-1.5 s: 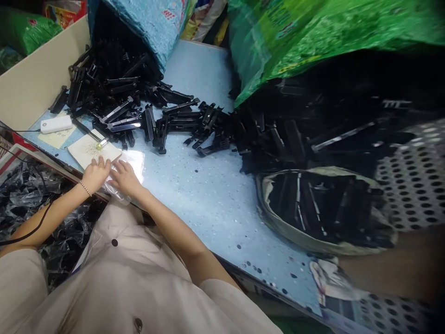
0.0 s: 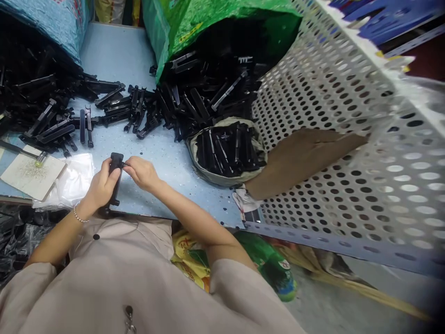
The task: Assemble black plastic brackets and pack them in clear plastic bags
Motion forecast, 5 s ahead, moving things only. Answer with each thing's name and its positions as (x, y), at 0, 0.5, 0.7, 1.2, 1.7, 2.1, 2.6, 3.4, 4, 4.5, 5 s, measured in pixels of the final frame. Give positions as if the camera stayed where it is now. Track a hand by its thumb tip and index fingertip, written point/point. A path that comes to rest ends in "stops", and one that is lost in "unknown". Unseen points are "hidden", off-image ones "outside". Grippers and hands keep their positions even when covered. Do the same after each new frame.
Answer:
black plastic bracket: (114, 181) (118, 175) (108, 180) (106, 194) (116, 180) (115, 180) (125, 185) (142, 194) stops
black plastic bracket: hidden hidden hidden hidden (146, 126) (146, 126) (146, 126) (126, 171) (115, 172) (122, 187) (131, 194)
black plastic bracket: hidden hidden hidden hidden hidden hidden hidden (154, 132) (154, 132) (153, 125) (129, 159)
left hand: (118, 169)/(116, 160) (122, 175)/(116, 158) (115, 168)/(113, 160) (118, 171)/(119, 183) (122, 180)/(113, 160) (115, 160)/(120, 159) unknown
right hand: (124, 168)/(122, 169) (125, 166)/(128, 175) (120, 165)/(122, 174) (120, 186)/(131, 182) (125, 169)/(128, 176) (124, 160)/(126, 162) (134, 150)/(136, 154) (144, 167)/(140, 163) (117, 200)/(120, 190) (151, 136)/(155, 128) (140, 162)/(135, 157)

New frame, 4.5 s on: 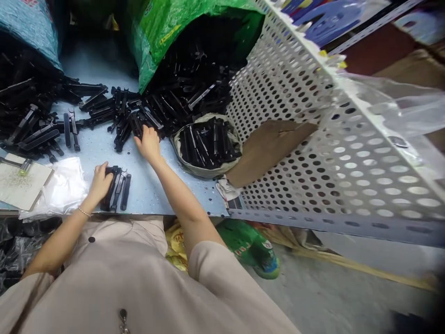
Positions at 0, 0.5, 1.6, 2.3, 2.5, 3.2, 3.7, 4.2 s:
black plastic bracket: (111, 188) (118, 195) (118, 195) (118, 195) (118, 195) (118, 195) (117, 193) (134, 188)
black plastic bracket: (137, 126) (115, 161) (129, 200) (123, 157) (105, 177) (113, 160) (101, 189) (121, 191)
black plastic bracket: hidden hidden (110, 150) (110, 150) (110, 150) (110, 150) (110, 150) (105, 142)
left hand: (110, 174)/(109, 165) (119, 151)/(120, 151) (129, 217)/(139, 204) (115, 174)/(118, 174) (92, 144)/(116, 160) (110, 186)/(105, 176) (104, 172)/(100, 163) (100, 161)/(96, 155)
right hand: (136, 137)/(140, 129) (127, 162)/(122, 158) (114, 166)/(122, 176) (139, 157)/(138, 163) (106, 196)/(113, 197) (128, 147)/(127, 166) (120, 183)/(117, 177) (112, 143)/(110, 140)

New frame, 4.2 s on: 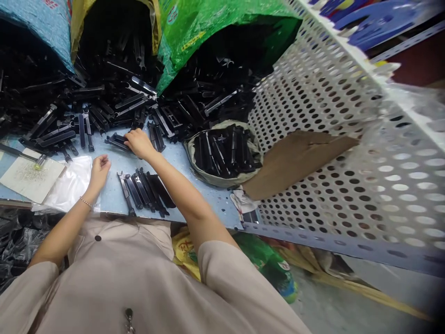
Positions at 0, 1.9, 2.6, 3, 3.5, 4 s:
black plastic bracket: (120, 143) (119, 188) (125, 178) stops
black plastic bracket: (139, 121) hidden (114, 172) (105, 179) (113, 172) (129, 169)
left hand: (112, 161)/(108, 155) (122, 169)/(117, 159) (122, 166)/(119, 154) (109, 173)/(109, 168) (118, 164)/(117, 159) (103, 196)/(102, 198)

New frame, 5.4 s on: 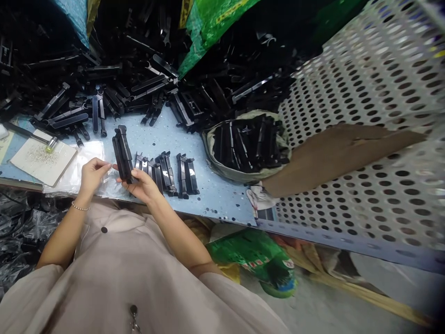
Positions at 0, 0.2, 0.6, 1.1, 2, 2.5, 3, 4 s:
black plastic bracket: (123, 154) (117, 155) (122, 149) (144, 142) (106, 156) (51, 226) hidden hidden
clear plastic bag: (106, 181) (106, 181) (110, 175) (118, 173) (104, 155) (52, 217) hidden hidden
clear plastic bag: hidden hidden hidden hidden (125, 150) (125, 154) (121, 166) (103, 166)
left hand: (111, 164)/(107, 166) (111, 167)/(108, 169) (107, 166)/(103, 169) (104, 176)/(114, 163) (113, 188)/(128, 171) (42, 249)/(52, 247) (52, 244)/(47, 242) (95, 167)/(86, 170)
right hand: (128, 172)/(122, 170) (127, 174)/(121, 172) (127, 168)/(123, 168) (148, 162)/(141, 159) (112, 183)/(112, 169) (121, 170)/(119, 169) (114, 168)/(117, 170) (116, 152)/(119, 160)

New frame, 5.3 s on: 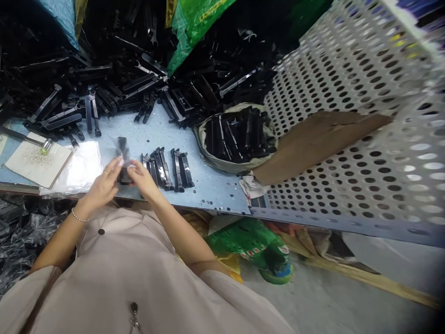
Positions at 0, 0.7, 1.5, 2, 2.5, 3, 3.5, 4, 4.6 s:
black plastic bracket: (149, 169) (150, 175) (106, 162) (102, 154) (109, 169) (106, 163) (52, 225) hidden hidden
black plastic bracket: (124, 161) (61, 225) hidden hidden hidden hidden hidden hidden hidden
clear plastic bag: (124, 159) (61, 223) hidden hidden hidden hidden hidden hidden hidden
clear plastic bag: hidden hidden (84, 167) (85, 166) (90, 169) (104, 169) (54, 218) hidden hidden
clear plastic bag: hidden hidden hidden hidden hidden hidden (122, 167) (112, 163) (108, 164)
left hand: (114, 180)/(123, 158) (66, 228)/(61, 230) (79, 168)/(74, 171) (71, 174)/(78, 169) (93, 169)/(93, 156) (97, 181)/(103, 163) (67, 229)/(74, 220) (115, 183)/(117, 165) (87, 153)/(90, 141)
right hand: (124, 169)/(125, 163) (152, 182)/(157, 180) (109, 174)/(107, 169) (105, 163)/(106, 163) (113, 180)/(114, 180) (108, 170)/(110, 171) (119, 166)/(118, 160) unknown

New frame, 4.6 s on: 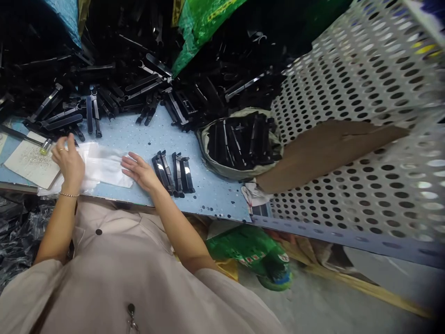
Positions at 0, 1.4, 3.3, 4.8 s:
black plastic bracket: (163, 171) (163, 171) (158, 163) (139, 155)
clear plastic bag: (108, 167) (117, 159) (138, 174) (126, 172)
left hand: (87, 156)/(90, 144) (123, 171)/(119, 169) (135, 169)/(143, 150) (118, 159)/(114, 136)
right hand: (129, 167)/(127, 156) (125, 159)/(128, 167) (165, 171)/(172, 167) (144, 166)/(150, 163)

